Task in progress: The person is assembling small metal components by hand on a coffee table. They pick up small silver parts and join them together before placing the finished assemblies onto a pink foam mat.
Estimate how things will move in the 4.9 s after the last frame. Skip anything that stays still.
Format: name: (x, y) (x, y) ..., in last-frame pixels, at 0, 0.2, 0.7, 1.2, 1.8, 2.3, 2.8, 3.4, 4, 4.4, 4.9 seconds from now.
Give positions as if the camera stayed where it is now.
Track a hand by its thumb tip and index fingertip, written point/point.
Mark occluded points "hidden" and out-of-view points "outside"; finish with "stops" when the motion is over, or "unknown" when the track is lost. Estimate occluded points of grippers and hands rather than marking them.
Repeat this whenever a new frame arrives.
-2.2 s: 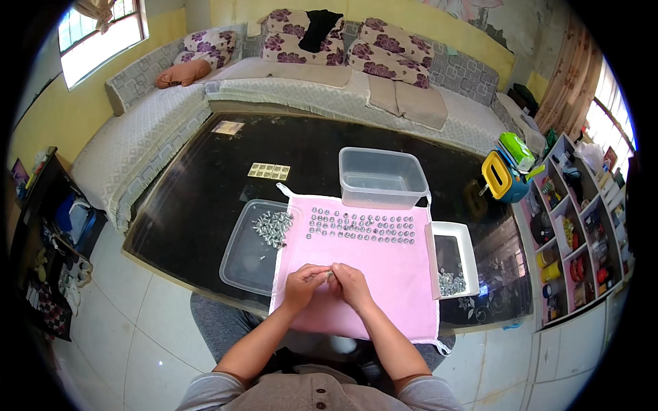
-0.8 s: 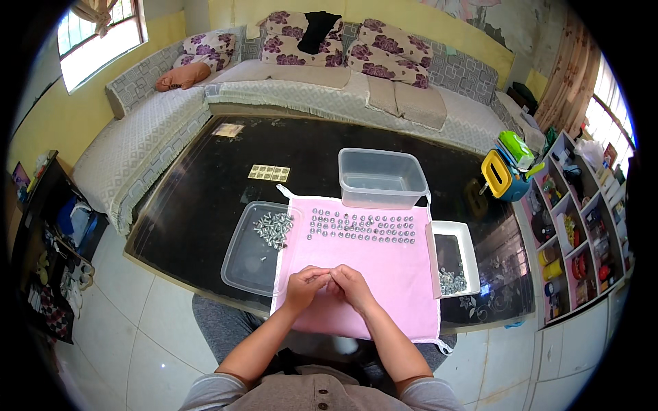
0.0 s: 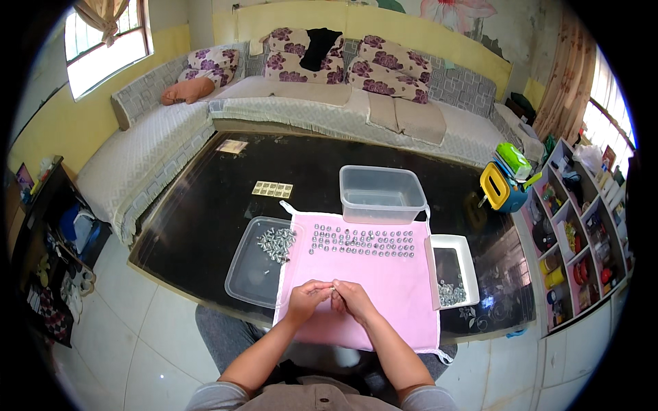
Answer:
small silver screw assembly: (333, 287) (332, 287) (329, 261) (318, 251) stops
small silver screw: (266, 271) (266, 271) (266, 271) (266, 271) (266, 271) (266, 271) (265, 272) (264, 274) (333, 290) stops
small silver washer nut: hidden hidden hidden hidden hidden hidden hidden (356, 285) (338, 290) stops
left hand: (329, 290)/(331, 285) (329, 291)/(331, 284) (309, 295)/(310, 288) (283, 300)/(284, 295) (297, 301)/(297, 296) (320, 300)/(321, 297) (317, 301)/(319, 297) (268, 277)/(265, 271) (332, 296)/(333, 286) stops
right hand: (336, 281)/(332, 296) (335, 282)/(332, 293) (331, 264)/(337, 263) (324, 251)/(325, 252) (354, 282)/(355, 278) (461, 276)/(463, 273) (450, 266)/(451, 264) (356, 285)/(357, 283) (342, 290)/(341, 286) (338, 291)/(337, 287) (336, 287)/(337, 290)

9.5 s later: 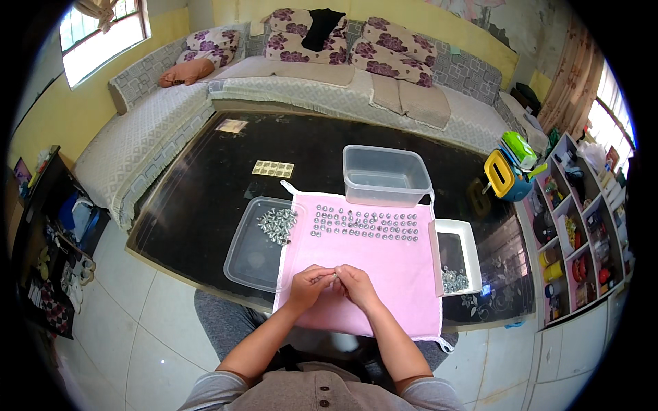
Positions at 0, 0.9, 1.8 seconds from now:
small silver screw: (335, 272) (337, 250) (325, 235)
small silver washer nut: (337, 272) (337, 250) (325, 235)
left hand: (332, 277)/(335, 272) (315, 267)/(314, 259) (315, 269)/(317, 269)
right hand: (338, 267)/(334, 279) (340, 251)/(343, 249) (351, 248)/(350, 245)

